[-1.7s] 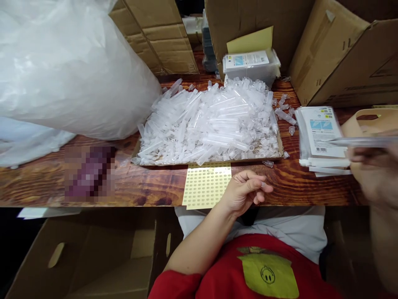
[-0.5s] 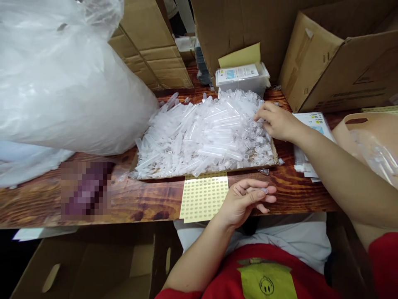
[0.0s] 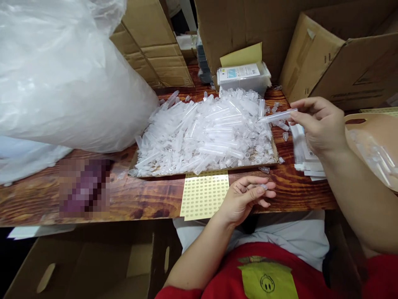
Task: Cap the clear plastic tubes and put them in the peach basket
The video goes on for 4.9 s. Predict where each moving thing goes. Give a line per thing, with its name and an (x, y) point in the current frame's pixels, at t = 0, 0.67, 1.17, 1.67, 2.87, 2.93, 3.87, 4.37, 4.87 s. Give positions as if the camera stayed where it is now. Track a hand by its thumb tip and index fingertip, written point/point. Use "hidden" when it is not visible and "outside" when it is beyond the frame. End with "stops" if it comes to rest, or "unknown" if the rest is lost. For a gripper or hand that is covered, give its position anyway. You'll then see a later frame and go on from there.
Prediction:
clear plastic tube: hidden hidden hidden hidden hidden hidden hidden (250, 98) (252, 106)
left hand: (266, 189)/(266, 182) (264, 186)/(263, 180) (266, 188)/(266, 183) (265, 188)/(266, 183) (269, 192)/(270, 186) (269, 192)/(269, 186) (267, 194)/(270, 191) stops
right hand: (288, 114)/(290, 108) (342, 145)/(348, 124) (270, 136)/(266, 128) outside (344, 133)/(349, 130) (324, 122)/(324, 119) unknown

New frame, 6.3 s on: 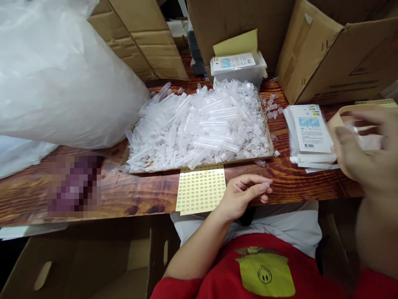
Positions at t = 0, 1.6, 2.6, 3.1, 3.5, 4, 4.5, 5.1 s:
bunch of clear plastic tubes: hidden (210, 127) (208, 129) (269, 107) outside (366, 141) hidden hidden
bunch of clear plastic tubes: hidden hidden hidden hidden hidden hidden (245, 82) (221, 116)
left hand: (267, 186)/(269, 182) (262, 183)/(262, 180) (255, 192)/(261, 188) (259, 184)/(259, 183) (264, 181)/(260, 181) (262, 184)/(260, 183) (260, 187)/(263, 186) (261, 189)/(264, 187)

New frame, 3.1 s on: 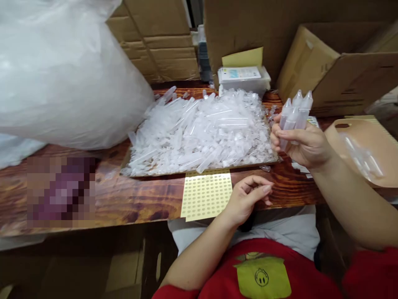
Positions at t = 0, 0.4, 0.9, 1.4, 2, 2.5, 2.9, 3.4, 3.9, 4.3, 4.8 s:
bunch of clear plastic tubes: (295, 116) (386, 150) (368, 149) hidden hidden hidden hidden hidden hidden hidden hidden
bunch of clear plastic tubes: hidden hidden hidden (258, 93) (230, 123) (241, 104) (221, 111) (218, 132) (367, 136) (361, 147) hidden
right hand: (276, 135)/(274, 121) (359, 154)/(384, 150) (259, 112)/(261, 111) (255, 100)/(259, 92) (234, 128)/(232, 125) (242, 113)/(236, 105) (219, 123)/(221, 115) (226, 139)/(217, 135) (356, 148)/(351, 144) (354, 138)/(366, 114) (243, 123)/(241, 119)

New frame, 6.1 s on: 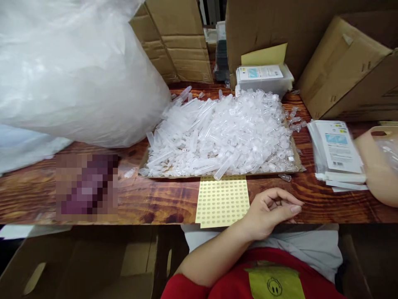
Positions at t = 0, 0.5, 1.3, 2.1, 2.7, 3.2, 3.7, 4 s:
clear plastic tube: hidden hidden hidden (305, 109) (331, 193) (327, 199) (324, 205) (311, 204)
small clear plastic cap: hidden hidden hidden hidden (298, 195) (302, 197) (310, 205) hidden
left hand: (305, 210)/(297, 207) (304, 203)/(294, 200) (308, 205)/(295, 203) (304, 204)/(294, 201) (305, 197)/(295, 188) (312, 203)/(302, 192) (313, 209)/(311, 200) (312, 195)/(310, 188)

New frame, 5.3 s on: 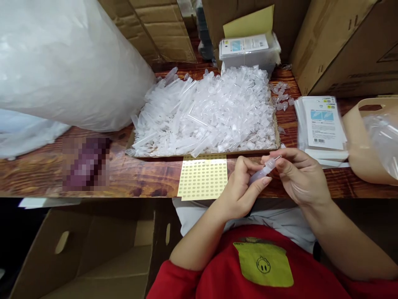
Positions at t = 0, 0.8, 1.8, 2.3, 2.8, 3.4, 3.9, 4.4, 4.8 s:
clear plastic tube: (264, 170) (279, 186) hidden hidden hidden hidden hidden hidden hidden
small clear plastic cap: (275, 159) (286, 186) hidden hidden hidden hidden hidden hidden hidden
bunch of clear plastic tubes: hidden hidden hidden hidden hidden hidden hidden (191, 137) (197, 152)
right hand: (277, 159)/(274, 154) (290, 188)/(281, 185) unknown

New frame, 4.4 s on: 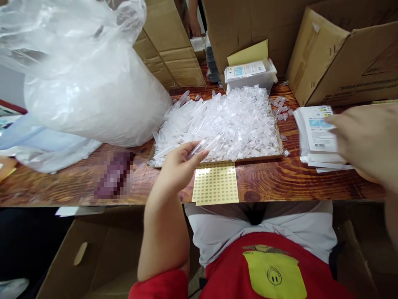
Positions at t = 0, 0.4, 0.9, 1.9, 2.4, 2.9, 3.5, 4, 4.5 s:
bunch of clear plastic tubes: (204, 147) (210, 160) (222, 163) (281, 151) (373, 132) hidden hidden hidden hidden
clear plastic tube: hidden hidden hidden hidden hidden (221, 137) (204, 158) (199, 153) (145, 140)
left hand: (211, 152)/(209, 147) (213, 162)/(219, 158) (225, 158)/(227, 158) (284, 154)/(302, 151) (232, 143)/(229, 145) (227, 138)/(223, 139) (210, 161)/(210, 158) (198, 160)/(201, 151) (137, 124)/(155, 135)
right hand: (327, 136)/(312, 137) (243, 140)/(242, 145) (244, 142)/(240, 140) (275, 170)/(277, 151) unknown

